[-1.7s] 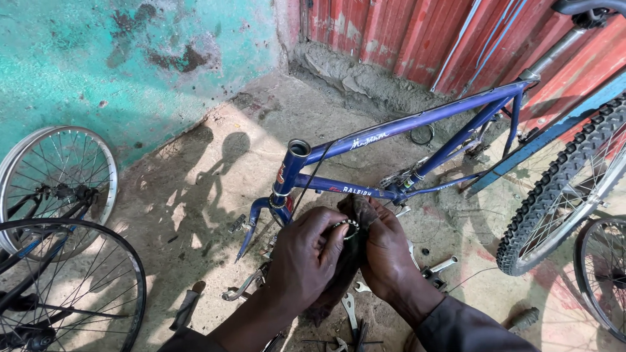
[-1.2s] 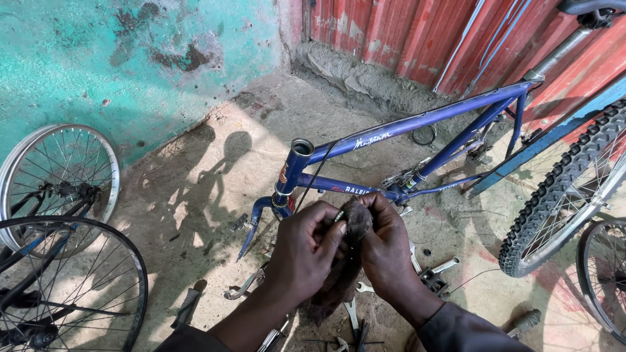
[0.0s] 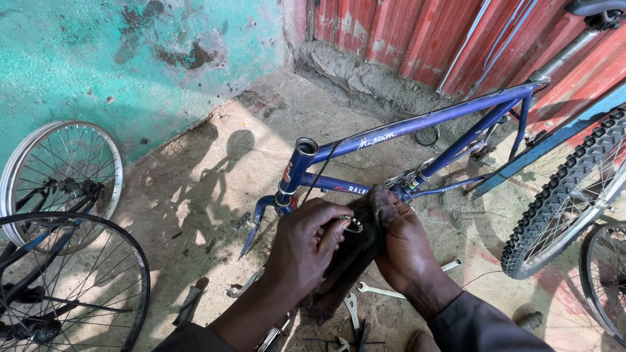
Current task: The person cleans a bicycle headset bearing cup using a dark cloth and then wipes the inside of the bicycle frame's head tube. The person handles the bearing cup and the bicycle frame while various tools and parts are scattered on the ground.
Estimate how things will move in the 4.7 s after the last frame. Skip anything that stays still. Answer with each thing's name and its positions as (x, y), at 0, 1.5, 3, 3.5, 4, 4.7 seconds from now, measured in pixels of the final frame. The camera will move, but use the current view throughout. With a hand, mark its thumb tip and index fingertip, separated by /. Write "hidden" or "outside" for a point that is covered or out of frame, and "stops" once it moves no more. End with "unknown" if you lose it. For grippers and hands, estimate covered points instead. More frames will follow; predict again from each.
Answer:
metal ball bearing ring: (350, 224) (338, 201) (327, 247) (323, 211) (328, 217) (331, 218)
dark cloth rag: (352, 258) (350, 258) (323, 295) (344, 262) (350, 269) (359, 251)
left hand: (347, 221)/(351, 216) (337, 213)/(343, 181) (329, 257)/(326, 237) (323, 224)/(324, 196) (322, 221)/(332, 201) (320, 223)/(337, 201)
right hand: (372, 194)/(366, 205) (357, 208)/(357, 214) (331, 241)/(334, 240) (359, 212)/(365, 214) (352, 216)/(347, 214) (368, 208)/(368, 200)

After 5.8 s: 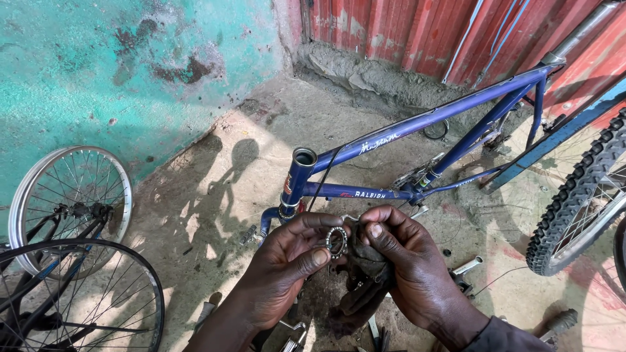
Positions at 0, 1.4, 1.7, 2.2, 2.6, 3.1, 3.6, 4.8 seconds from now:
metal ball bearing ring: (336, 242) (333, 244) (332, 243) (331, 247) (332, 247) (332, 248) (332, 250) (322, 246)
dark cloth rag: (366, 281) (355, 294) (355, 297) (352, 300) (355, 300) (358, 295) (358, 295) (366, 289)
left hand: (329, 253)/(338, 224) (336, 262)/(341, 227) (334, 257)/(341, 230) (335, 263)/(339, 235) (338, 266)/(337, 238) (336, 268)/(333, 237) (338, 271)/(333, 242) (323, 261)/(329, 240)
right hand: (369, 229)/(363, 224) (344, 246)/(346, 244) (348, 252)/(342, 248) (345, 254)/(340, 250) (348, 253)/(342, 247) (359, 248)/(357, 243) (350, 246)/(345, 245) (368, 240)/(359, 238)

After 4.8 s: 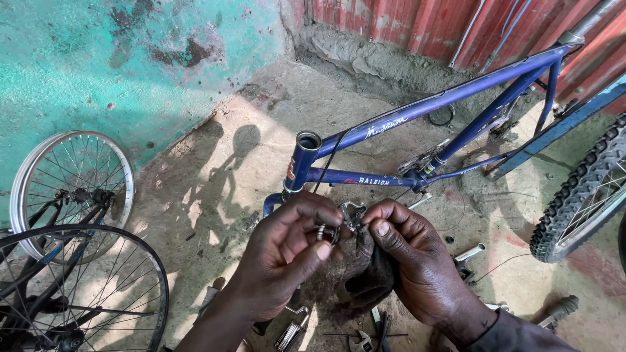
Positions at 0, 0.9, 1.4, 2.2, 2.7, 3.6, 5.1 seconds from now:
metal ball bearing ring: (328, 233) (313, 239) (307, 242) (312, 233) (316, 227) (343, 228) (345, 237)
dark cloth rag: (372, 276) (346, 261) (355, 277) (342, 270) (345, 281) (350, 280) (366, 272)
left hand: (329, 247)/(336, 226) (328, 219)/(327, 225) (351, 243)/(351, 236) (344, 229)/(345, 230) (317, 237)/(321, 219) (351, 246)/(348, 213) (351, 258)/(354, 218)
right hand: (375, 226)/(365, 224) (366, 222)/(364, 223) (356, 237)/(354, 250) (362, 225)/(350, 228) (343, 240)/(350, 240) (356, 229)/(356, 228) (379, 247)/(349, 245)

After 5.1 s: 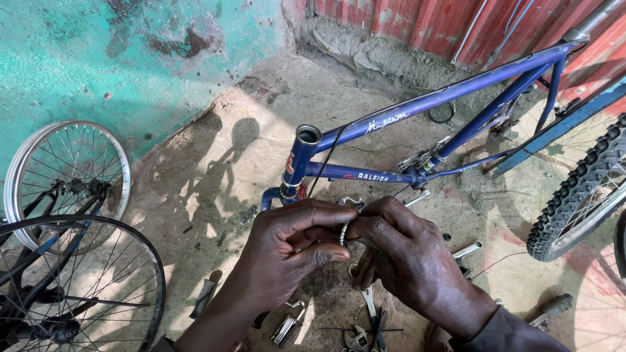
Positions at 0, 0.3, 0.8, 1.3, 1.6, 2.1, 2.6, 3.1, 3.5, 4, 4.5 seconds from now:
dark cloth rag: (365, 269) (361, 267) (358, 268) (364, 273) (356, 276) (354, 277) (363, 272) (366, 266) (357, 276) (358, 269) (357, 271)
right hand: (379, 243)/(348, 241) (379, 246)/(349, 235) (352, 242)/(344, 242) (351, 244)/(346, 242) (352, 243)/(345, 237) (346, 243)/(345, 246) (364, 229)/(365, 224) (351, 245)/(347, 235) (349, 253)/(341, 239) (356, 239)/(346, 239) (350, 242)/(343, 240)

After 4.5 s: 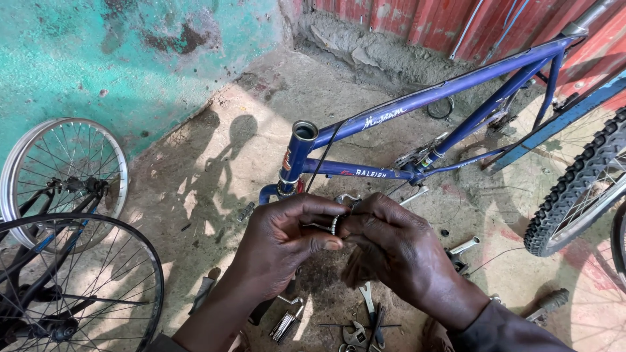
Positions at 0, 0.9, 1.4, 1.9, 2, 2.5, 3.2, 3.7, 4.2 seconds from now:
left hand: (343, 248)/(344, 211) (345, 248)/(340, 212) (341, 240)/(342, 212) (344, 250)/(340, 216) (342, 247)/(342, 214) (329, 236)/(327, 217) (326, 233)/(323, 225) (335, 220)/(330, 213) (345, 240)/(347, 203)
right hand: (349, 238)/(342, 236) (346, 240)/(337, 240) (358, 236)/(346, 235) (343, 234)/(336, 234) (347, 234)/(340, 235) (362, 231)/(356, 227) (341, 241)/(340, 244) (343, 234)/(337, 240) (354, 225)/(354, 241)

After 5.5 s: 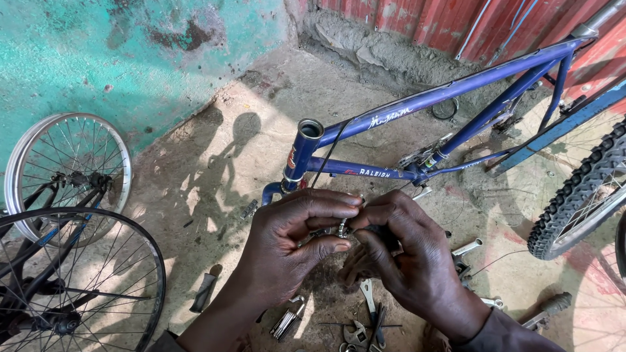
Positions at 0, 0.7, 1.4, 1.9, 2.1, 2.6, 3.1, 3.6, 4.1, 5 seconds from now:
metal ball bearing ring: (343, 228) (343, 228) (343, 228) (345, 233) (347, 235) (344, 231) (348, 231) (324, 228) (322, 229) (317, 231)
left hand: (351, 246)/(354, 211) (355, 242)/(351, 211) (354, 245)/(354, 209) (356, 246)/(357, 215) (358, 249)/(357, 216) (355, 243)/(356, 211) (358, 251)/(361, 213) (356, 223)/(351, 226) (355, 226)/(353, 228) (345, 225)/(342, 238)
right hand: (358, 232)/(355, 227) (355, 233)/(351, 235) (360, 229)/(353, 223) (363, 230)/(359, 227) (358, 233)/(359, 228) (372, 221)/(366, 216) (374, 217)/(366, 215) (364, 221)/(362, 223) (366, 220)/(365, 220) (359, 224)/(357, 223)

